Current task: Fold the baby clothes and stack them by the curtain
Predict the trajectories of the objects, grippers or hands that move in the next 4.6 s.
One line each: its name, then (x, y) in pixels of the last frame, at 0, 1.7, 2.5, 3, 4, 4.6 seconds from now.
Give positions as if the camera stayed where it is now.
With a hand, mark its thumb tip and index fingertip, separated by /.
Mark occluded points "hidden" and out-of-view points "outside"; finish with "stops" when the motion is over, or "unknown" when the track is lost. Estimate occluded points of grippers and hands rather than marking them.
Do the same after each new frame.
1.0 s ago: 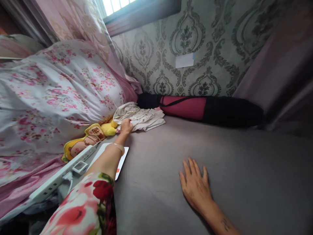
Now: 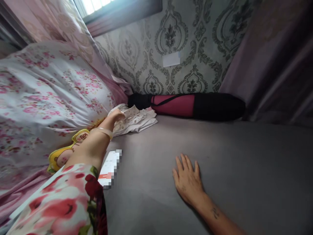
white patterned baby shirt: (126, 114) (182, 145) (202, 182) (200, 179) (208, 174) (206, 173)
left hand: (126, 118)/(124, 115) (172, 129)/(169, 132) (181, 149)/(175, 152) (178, 150)/(174, 149) (186, 147)/(183, 148) (185, 142)/(183, 146)
right hand: (175, 170)/(176, 158) (201, 151)/(198, 150) (218, 160)/(218, 166) (214, 178)/(217, 180) (233, 151)/(227, 153) (227, 155)/(227, 160)

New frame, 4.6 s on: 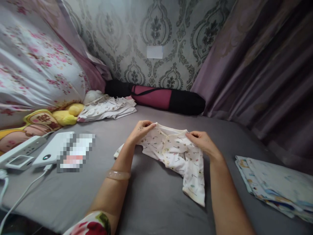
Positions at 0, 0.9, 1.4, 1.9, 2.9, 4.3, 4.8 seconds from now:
white patterned baby shirt: (170, 148) (176, 136) (187, 130) (172, 113) (173, 131) (160, 166) (160, 150)
left hand: (157, 124)/(156, 128) (150, 100)/(151, 101) (156, 87)/(156, 88) (153, 85)/(153, 86) (147, 94)/(151, 95) (150, 132)/(150, 132) (153, 122)/(152, 123)
right hand: (185, 134)/(186, 139) (208, 118)/(208, 118) (221, 100)/(216, 99) (208, 101)/(208, 99) (211, 106)/(205, 107) (182, 141)/(183, 143) (179, 130)/(180, 131)

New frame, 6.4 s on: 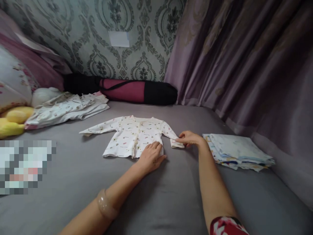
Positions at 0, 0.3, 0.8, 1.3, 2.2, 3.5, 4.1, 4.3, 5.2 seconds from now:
left hand: (166, 157)/(164, 150) (164, 161)/(163, 147) (162, 159)/(162, 152) (164, 156)/(162, 155) (163, 156)/(162, 155) (161, 149)/(161, 144) (136, 140)/(132, 134) (136, 137)/(133, 135) (86, 128)/(85, 130)
right hand: (175, 141)/(178, 139) (182, 135)/(179, 133) (191, 133)/(188, 133) (187, 137)/(186, 137) (187, 129)/(186, 128) (172, 128)/(174, 124) (146, 121)/(152, 117) (147, 121)/(152, 117) (122, 120)/(128, 116)

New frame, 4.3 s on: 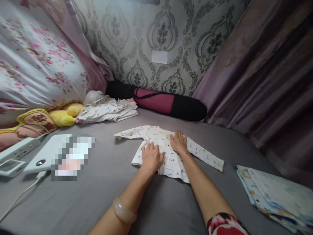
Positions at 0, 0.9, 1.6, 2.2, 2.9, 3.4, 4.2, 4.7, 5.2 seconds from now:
left hand: (163, 152)/(158, 148) (119, 132)/(118, 134) (124, 131)/(122, 133) (121, 127)/(114, 122) (132, 128)/(135, 126) (133, 130)/(130, 126) (129, 129)/(128, 126) (153, 164)/(158, 161) (160, 168)/(160, 166)
right hand: (172, 135)/(177, 132) (149, 130)/(153, 127) (149, 130)/(153, 127) (147, 130)/(151, 126) (146, 130)/(149, 125) (144, 132)/(145, 128) (161, 140)/(157, 138) (160, 175)/(160, 168) (168, 159)/(165, 158)

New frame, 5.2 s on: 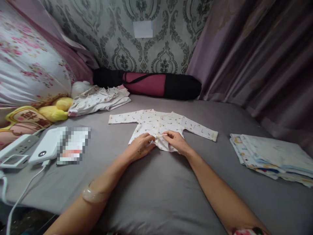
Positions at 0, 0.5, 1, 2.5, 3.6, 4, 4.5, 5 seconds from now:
left hand: (155, 145)/(156, 143) (159, 151)/(158, 154) (130, 134)/(128, 137) (133, 138)/(133, 132) (160, 155)/(163, 143) (159, 159)/(164, 146) (158, 153)/(162, 144) (129, 131)/(130, 132)
right hand: (163, 136)/(160, 136) (159, 139)/(158, 144) (186, 141)/(188, 147) (185, 149)/(183, 147) (173, 134)/(172, 127) (163, 130)/(166, 123) (165, 126)/(169, 120) (159, 141)/(160, 141)

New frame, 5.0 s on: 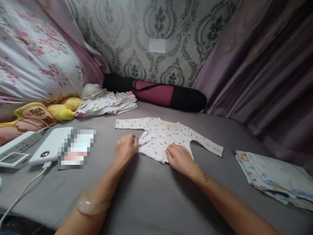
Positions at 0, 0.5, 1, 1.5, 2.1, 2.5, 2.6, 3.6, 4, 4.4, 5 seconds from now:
left hand: (136, 138)/(136, 139) (139, 142)/(137, 145) (134, 140)/(134, 142) (142, 138)/(142, 137) (160, 158)/(163, 149) (158, 156)/(162, 150) (158, 156)/(162, 150) (159, 156)/(163, 150) (160, 156)/(164, 150) (161, 153)/(164, 147) (186, 136)/(190, 133)
right hand: (166, 151)/(166, 151) (150, 132)/(155, 126) (137, 146)/(144, 136) (150, 152)/(145, 148) unknown

